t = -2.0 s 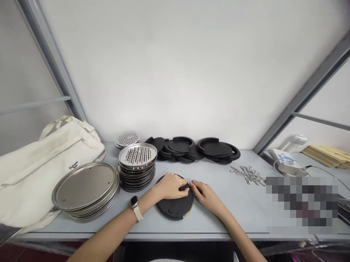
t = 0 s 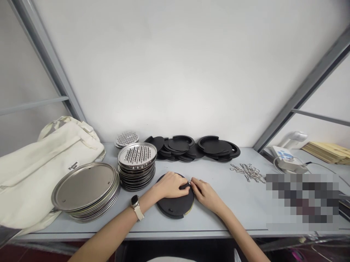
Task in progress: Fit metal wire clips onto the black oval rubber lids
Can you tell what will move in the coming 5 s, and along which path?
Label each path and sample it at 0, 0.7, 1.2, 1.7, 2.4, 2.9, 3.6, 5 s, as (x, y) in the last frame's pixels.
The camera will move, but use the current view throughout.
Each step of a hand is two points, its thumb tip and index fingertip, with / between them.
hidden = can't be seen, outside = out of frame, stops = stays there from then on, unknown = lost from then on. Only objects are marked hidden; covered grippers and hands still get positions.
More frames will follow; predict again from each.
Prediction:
left hand: (188, 188)/(182, 188) (188, 188)/(183, 188) (189, 189)/(183, 188) (189, 188)/(183, 189) (188, 188)/(183, 189) (189, 188)/(183, 190) (189, 188)/(186, 184) (189, 188)/(189, 184)

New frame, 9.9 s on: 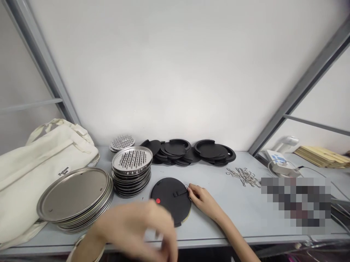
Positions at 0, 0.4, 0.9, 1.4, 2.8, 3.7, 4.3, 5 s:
left hand: (173, 232)/(176, 231) (180, 184)/(184, 187) (187, 195)/(189, 188) (185, 195)/(188, 187) (186, 195)/(187, 186) (185, 195)/(188, 188) (185, 195)/(182, 191) (185, 195)/(181, 193)

